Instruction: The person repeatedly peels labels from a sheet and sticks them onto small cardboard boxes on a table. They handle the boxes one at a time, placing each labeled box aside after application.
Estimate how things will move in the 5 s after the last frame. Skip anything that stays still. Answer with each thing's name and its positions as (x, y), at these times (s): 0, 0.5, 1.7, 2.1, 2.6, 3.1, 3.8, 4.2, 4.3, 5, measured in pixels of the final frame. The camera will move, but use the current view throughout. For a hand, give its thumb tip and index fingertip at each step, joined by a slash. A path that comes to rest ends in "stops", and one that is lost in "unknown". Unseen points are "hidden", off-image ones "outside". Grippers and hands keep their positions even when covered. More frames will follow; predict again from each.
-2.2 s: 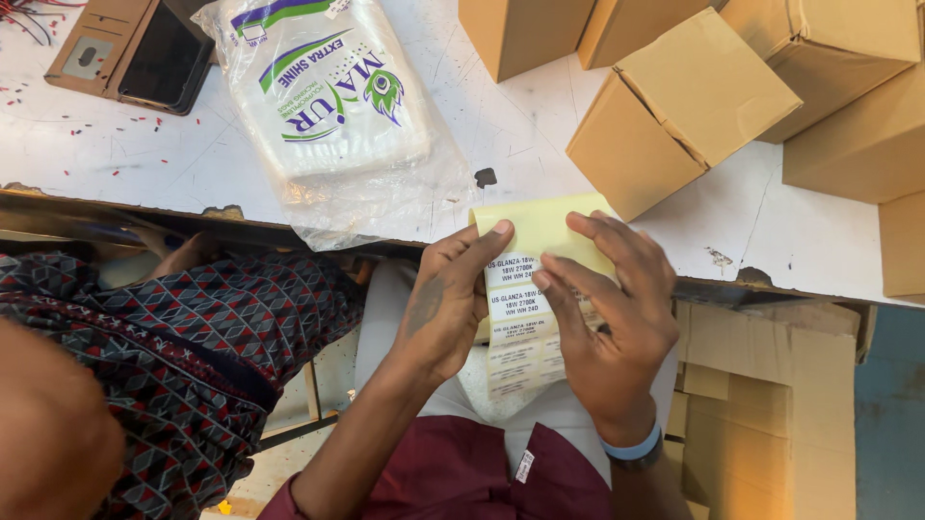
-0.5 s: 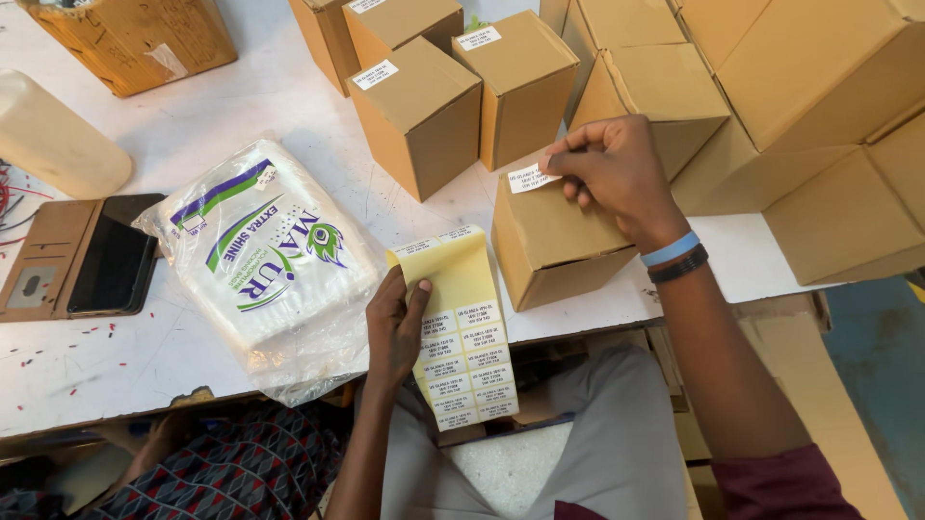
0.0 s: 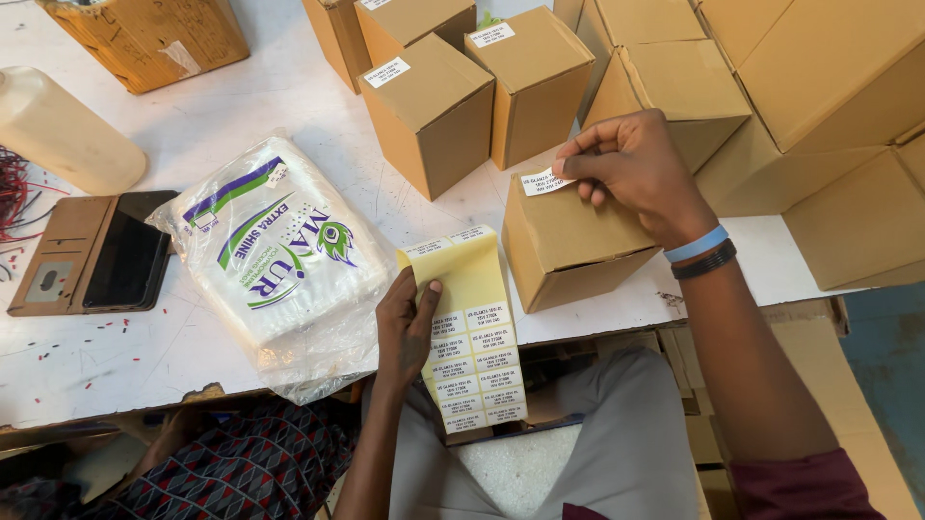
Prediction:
yellow label sheet: (465, 332) (469, 333) (470, 330) (468, 335) (460, 336) (462, 336) (476, 327) (514, 383) (515, 390) (512, 370)
small cardboard box: (571, 234) (571, 234) (571, 234) (571, 239) (454, 168) (469, 160) stops
small cardboard box: (675, 101) (675, 101) (675, 101) (675, 101) (675, 101) (648, 121) (621, 236) stops
white printed label: (545, 182) (542, 184) (547, 183) (552, 189) (427, 128) (425, 111) stops
left hand: (436, 282)/(445, 272) (439, 283)/(446, 273) (443, 283)/(448, 277) (440, 291)/(446, 281) (434, 312)/(443, 307) (441, 307)/(453, 301) (426, 299)/(440, 292) (467, 328)/(475, 297) (480, 330)/(489, 310) (478, 314)/(489, 308)
right hand: (561, 164)/(562, 163) (554, 167)/(561, 169) (587, 154)/(578, 146) (549, 289)/(577, 204) (458, 221)/(448, 140) (598, 126)/(644, 67) (654, 269)/(632, 234) (562, 364)/(571, 314) (562, 361)/(569, 316) (576, 343)/(574, 329)

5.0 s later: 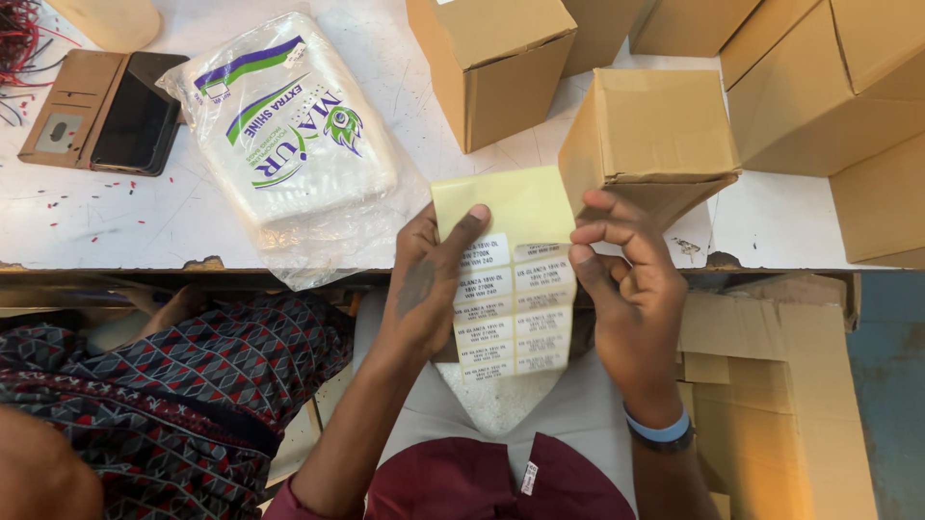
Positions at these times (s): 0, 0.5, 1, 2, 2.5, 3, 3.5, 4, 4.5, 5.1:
yellow label sheet: (509, 272) (467, 235) (466, 237) (465, 242) stops
small cardboard box: (650, 144) (650, 144) (650, 144) (650, 144) (650, 144) (650, 144) (650, 144) (637, 108) outside outside
small cardboard box: (691, 26) (691, 26) (691, 26) (691, 26) (691, 26) (691, 26) (691, 26) (691, 26) (691, 26) outside
white printed label: (542, 260) (668, 113) (648, 78) (639, 79) (639, 90) (650, 84) (636, 90) (635, 61) outside outside
left hand: (483, 209)/(495, 209) (452, 176)/(457, 171) (449, 179)/(453, 173) (451, 184)/(456, 178) (450, 187)/(455, 179) (451, 185)/(456, 178) (449, 185)/(454, 183) stops
right hand: (580, 250)/(581, 236) (703, 100)/(710, 64) (668, 59)/(679, 42) (655, 63)/(671, 48) (652, 77)/(665, 66) (614, 79)/(655, 69) (663, 59)/(657, 54) (595, 193)/(655, 98) (560, 74)/outside (664, 25)/outside

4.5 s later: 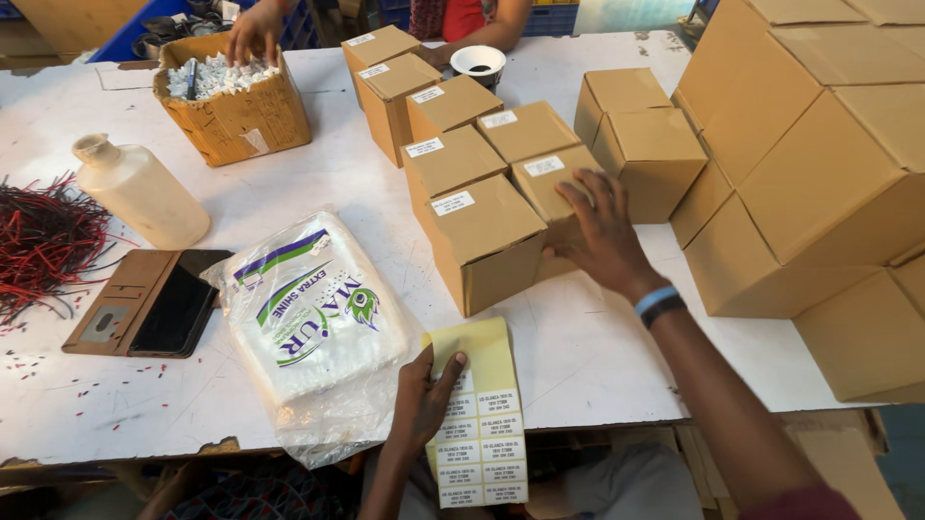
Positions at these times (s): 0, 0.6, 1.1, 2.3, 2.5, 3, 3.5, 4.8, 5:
yellow label sheet: (477, 412) (478, 410) (478, 417) (510, 441) (513, 440) (524, 468) (519, 452) (471, 407) (471, 405)
small cardboard box: (650, 159) (659, 167) (657, 172) (601, 310) stops
white printed label: hidden hidden hidden (485, 422) (500, 429) (503, 433) (502, 432) (569, 250) (568, 251)
left hand: (462, 355)/(465, 354) (460, 353)/(461, 349) (461, 358)/(464, 354) (468, 381)/(490, 376) (482, 387)/(509, 391) (488, 389)/(521, 399) (488, 383)/(519, 392) (445, 342)/(454, 340) (446, 342)/(453, 341)
right hand: (548, 252)/(563, 186) (626, 210)/(671, 172) (628, 191)/(667, 166) (539, 444)/(561, 388) (518, 437)/(527, 392) (516, 431)/(521, 406) (516, 429)/(513, 409) (580, 241)/(584, 237) (579, 242)/(584, 239)

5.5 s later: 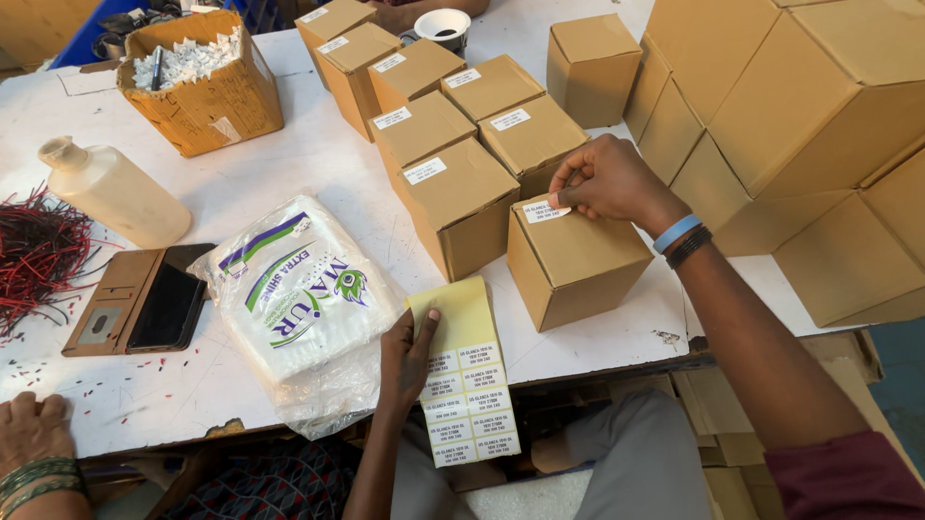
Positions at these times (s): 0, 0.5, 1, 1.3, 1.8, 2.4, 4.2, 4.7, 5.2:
yellow label sheet: (464, 371) (464, 369) (466, 365) (465, 365) (462, 370) (466, 372) (440, 308) (446, 301) (462, 330)
small cardboard box: (577, 260) (577, 260) (577, 260) (577, 260) (577, 260) (577, 260) (577, 260) (577, 260) (551, 257)
white printed label: (546, 211) (581, 168) (567, 204) (551, 218) (551, 227) (550, 227) (537, 221) (537, 221) (570, 217)
left hand: (434, 312)/(443, 314) (433, 312)/(444, 311) (437, 310)/(445, 311) (436, 308)/(443, 309) (435, 311)/(443, 311) (437, 314)/(443, 319) outside outside (410, 315)/(398, 334)
right hand: (553, 203)/(559, 199) (526, 266)/(608, 158) (584, 198)/(582, 180) (564, 209)/(561, 208) (561, 219)/(555, 215) (564, 226)/(584, 170) unknown

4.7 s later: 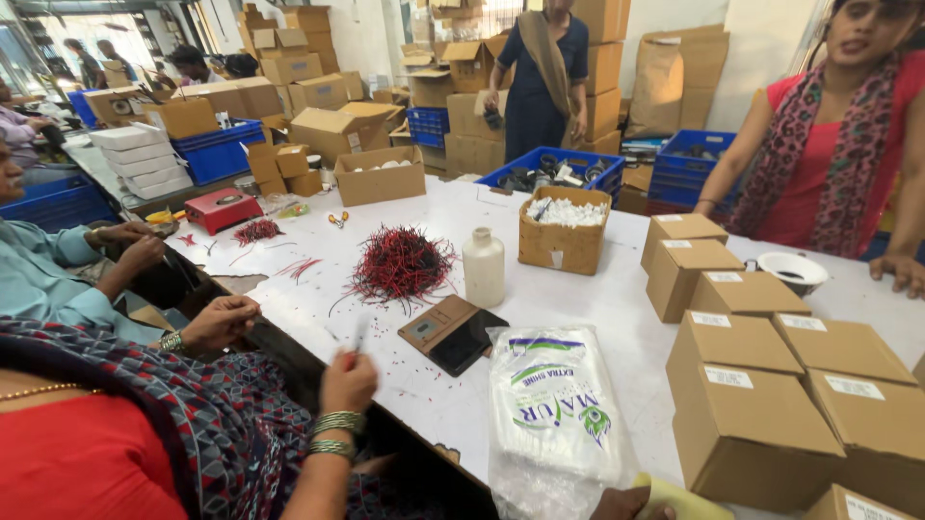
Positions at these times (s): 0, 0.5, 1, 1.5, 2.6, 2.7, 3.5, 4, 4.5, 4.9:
yellow label sheet: (679, 501) outside outside outside outside outside outside outside outside outside
small cardboard box: (853, 507) outside outside outside (811, 477) stops
white printed label: (872, 510) outside (916, 454) (802, 484) (795, 416) stops
left hand: (343, 352)/(344, 370) (652, 488)/(627, 495) (691, 492)/(689, 502) (682, 505)/(682, 512) (658, 505)/(649, 494) (667, 516)/(659, 503) (662, 516)/(660, 517) outside outside outside

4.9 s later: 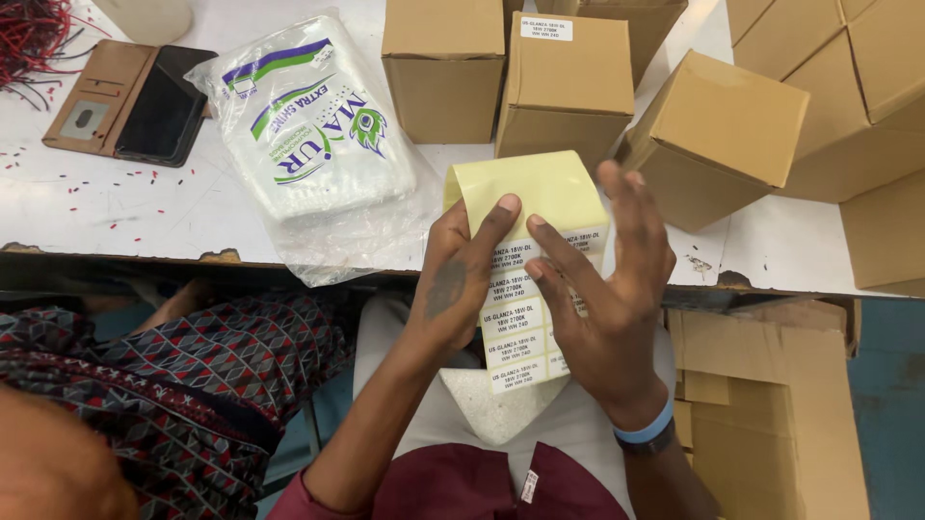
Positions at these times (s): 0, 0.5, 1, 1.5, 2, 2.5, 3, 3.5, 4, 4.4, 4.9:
yellow label sheet: (532, 267) (529, 265) (463, 243) (467, 246) (471, 241) (474, 253) (476, 244) stops
small cardboard box: (715, 140) (715, 140) (682, 133) (644, 160) (652, 163) (672, 171) stops
white printed label: hidden hidden (783, 8) (764, 28) (744, 50) (723, 72) (655, 109) (655, 111) (656, 111) (658, 106) (655, 120)
left hand: (512, 199)/(537, 200) (507, 195)/(522, 182) (452, 175)/(462, 163) (463, 194)/(472, 183) (468, 188)/(476, 179) (473, 192)/(473, 192) stops
right hand: (530, 266)/(538, 227) (552, 284)/(549, 268) (669, 110)/(769, 58) (638, 172)/(719, 82) (635, 191)/(717, 86) (682, 177)/(756, 87) (671, 92)/(679, 94) (675, 95)/(682, 98) (671, 97)/(687, 98) (669, 94)/(756, 23) (697, 82)/(696, 85)

